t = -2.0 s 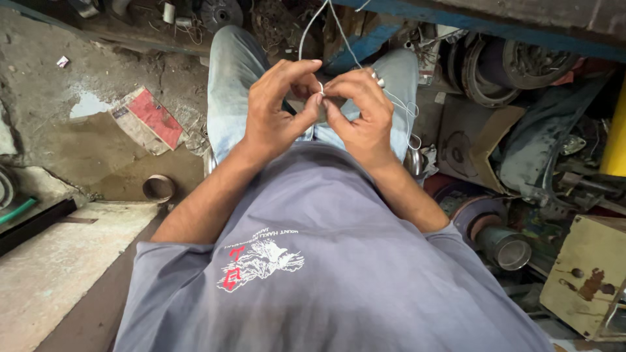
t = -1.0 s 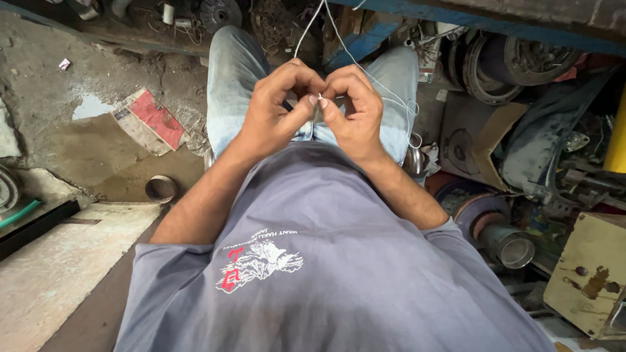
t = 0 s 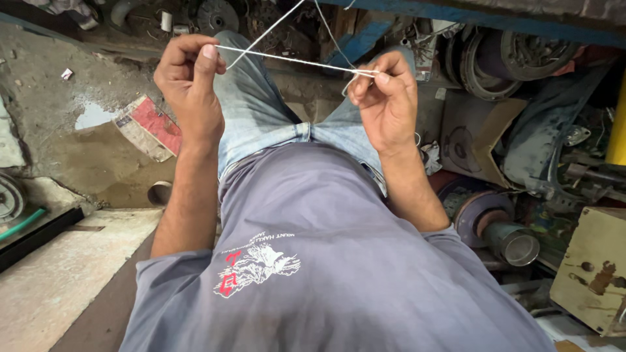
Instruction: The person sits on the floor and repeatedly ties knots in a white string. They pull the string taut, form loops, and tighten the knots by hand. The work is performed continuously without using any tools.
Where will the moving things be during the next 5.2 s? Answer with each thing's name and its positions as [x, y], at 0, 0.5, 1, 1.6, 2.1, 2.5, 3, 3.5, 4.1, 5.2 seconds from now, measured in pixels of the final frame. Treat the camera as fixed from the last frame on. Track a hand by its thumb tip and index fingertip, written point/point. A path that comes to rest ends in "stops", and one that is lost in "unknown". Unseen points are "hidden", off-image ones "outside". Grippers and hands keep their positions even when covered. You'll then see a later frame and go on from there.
white string: [313, 64] [311, 95] [319, 72] [345, 98] [355, 104] [339, 100] [343, 107] [346, 101] [349, 21] [349, 50]
left hand: [209, 46]/[213, 44] [197, 37]/[200, 37] [190, 34]/[194, 33] [343, 116]/[346, 70] [334, 109]/[335, 98] [333, 104]/[337, 84] [339, 110]/[352, 64] [341, 106]/[355, 55] [343, 37]/[338, 24] [342, 58]/[341, 48]
right hand: [380, 74]/[381, 74] [351, 82]/[357, 52] [396, 67]/[413, 42] [381, 81]/[388, 55] [404, 72]/[413, 58] [377, 93]/[383, 86] [348, 109]/[349, 100] [350, 103]/[355, 95] [357, 27]/[365, 21] [347, 56]/[356, 50]

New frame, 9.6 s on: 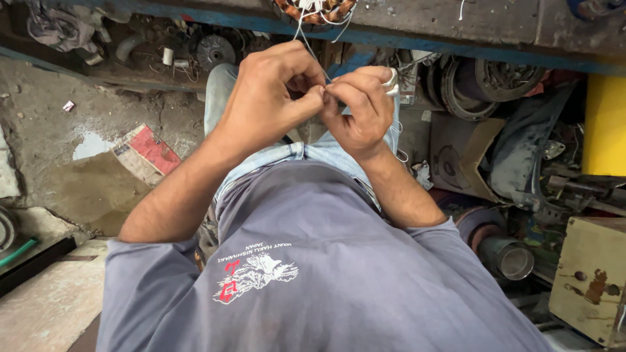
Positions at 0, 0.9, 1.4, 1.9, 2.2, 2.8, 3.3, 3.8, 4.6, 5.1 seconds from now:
white string: [327, 84] [326, 88] [326, 88] [327, 90] [327, 89] [328, 101] [328, 102] [329, 95] [330, 90] [328, 105]
left hand: [321, 90]/[316, 82] [319, 90]/[313, 82] [322, 91]/[317, 85] [324, 97]/[318, 89] [323, 96]/[319, 89] [321, 102]/[323, 94] [324, 100]/[322, 101] [322, 96]/[316, 97] [332, 89]/[325, 88] [326, 109]/[321, 104]
right hand: [324, 84]/[331, 86] [324, 93]/[333, 89] [324, 88]/[333, 86] [326, 86]/[335, 88] [324, 90]/[331, 89] [327, 101]/[334, 100] [332, 103]/[336, 103] [329, 96]/[335, 96] [330, 93]/[337, 90] [326, 111]/[336, 105]

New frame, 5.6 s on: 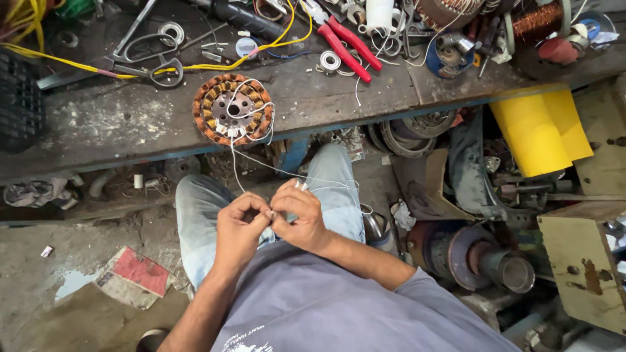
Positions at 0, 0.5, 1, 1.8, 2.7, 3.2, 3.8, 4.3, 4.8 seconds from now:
white string: [272, 213] [266, 202] [270, 211] [245, 204] [154, 225] [127, 279] [251, 222] [304, 186] [296, 192]
left hand: [271, 212]/[269, 215] [265, 209]/[265, 209] [259, 212]/[256, 216] [235, 222]/[235, 223] outside outside [54, 167]/[46, 175] [238, 216]/[228, 205] [286, 217]/[275, 182]
right hand: [273, 212]/[276, 209] [268, 210]/[271, 206] [273, 183]/[268, 170] [247, 229]/[245, 216] [194, 317]/[180, 297] [201, 325]/[195, 302] [249, 273]/[233, 243] [322, 177]/[323, 176] [309, 198]/[299, 194]

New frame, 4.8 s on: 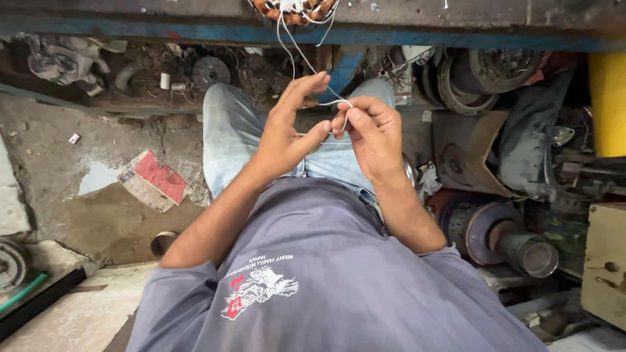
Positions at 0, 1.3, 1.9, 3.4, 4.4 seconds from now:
white string: [342, 102] [331, 112] [328, 118] [319, 121] [325, 118]
left hand: [327, 127]/[323, 80] [326, 114]/[332, 106] [321, 127]/[317, 117] [314, 125]/[311, 120] [318, 120]/[317, 116]
right hand: [355, 112]/[346, 106] [328, 123]/[329, 112] [328, 121]/[329, 115] [323, 116]/[325, 118] [327, 122]/[334, 118]

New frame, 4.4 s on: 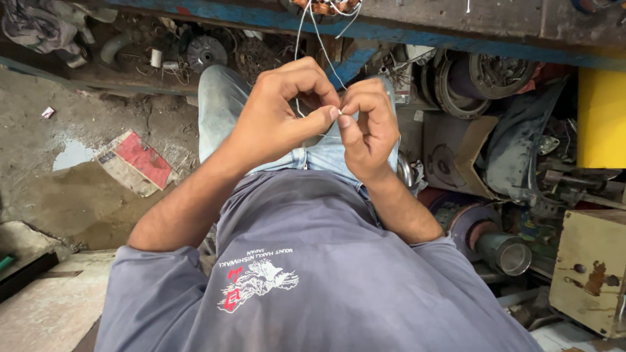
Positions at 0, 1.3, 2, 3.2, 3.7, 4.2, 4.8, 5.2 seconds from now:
white string: [338, 111] [343, 107] [323, 112] [323, 126] [316, 133] [322, 126] [322, 124] [316, 126]
left hand: [332, 112]/[331, 108] [342, 107]/[337, 101] [321, 133]/[315, 123] [319, 139]/[316, 129] [319, 141]/[314, 133] [326, 132]/[321, 124] [325, 131]/[319, 127] [316, 127]/[310, 126]
right hand: [339, 115]/[346, 112] [344, 112]/[351, 110] [322, 133]/[326, 121] [321, 135]/[331, 124] [317, 140]/[326, 131] [329, 129]/[329, 129] [325, 126]/[327, 129] [319, 129]/[324, 125]

